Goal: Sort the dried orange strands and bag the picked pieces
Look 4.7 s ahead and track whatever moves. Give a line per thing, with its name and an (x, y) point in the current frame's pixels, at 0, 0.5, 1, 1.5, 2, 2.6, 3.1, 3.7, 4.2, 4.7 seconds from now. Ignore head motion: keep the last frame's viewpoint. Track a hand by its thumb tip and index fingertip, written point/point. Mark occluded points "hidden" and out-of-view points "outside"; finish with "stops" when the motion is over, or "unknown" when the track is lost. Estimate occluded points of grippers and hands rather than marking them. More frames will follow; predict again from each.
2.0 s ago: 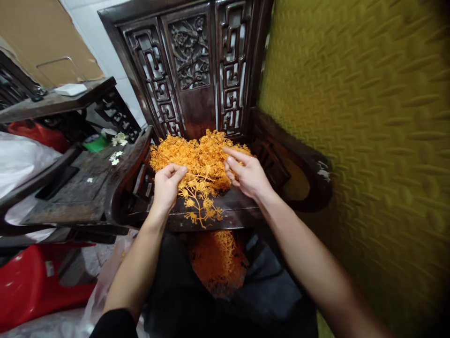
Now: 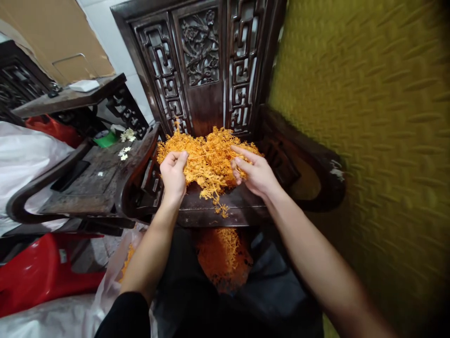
branched orange sprig: (204, 180) (185, 170) (211, 194) (186, 170) (189, 176) (193, 173) (190, 172) (206, 187) (196, 182) (202, 187)
left hand: (188, 151)/(185, 160) (171, 149)/(172, 159) (216, 178)/(217, 180) (195, 156)/(189, 159) (208, 162)/(197, 162) (189, 159)/(184, 160) (184, 159)/(166, 156) (212, 162)/(208, 170) (189, 149)/(186, 157) (200, 159)/(193, 166)
right hand: (234, 158)/(230, 151) (225, 160)/(225, 168) (223, 168)/(219, 161) (264, 145)/(263, 144) (205, 171)/(207, 175) (207, 177)/(203, 174) unknown

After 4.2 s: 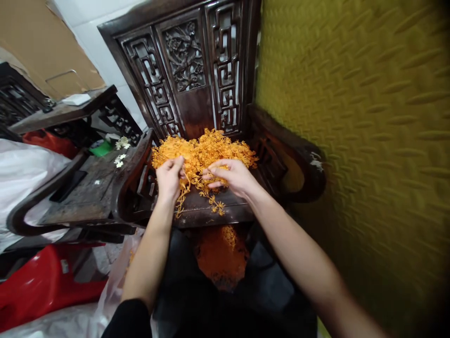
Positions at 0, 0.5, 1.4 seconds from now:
branched orange sprig: (187, 183) (192, 187) (171, 178)
left hand: (177, 153)/(176, 161) (189, 161)/(183, 168) (163, 158)/(163, 161)
right hand: (208, 172)/(210, 171) (199, 174)/(204, 178) (195, 181)/(203, 182)

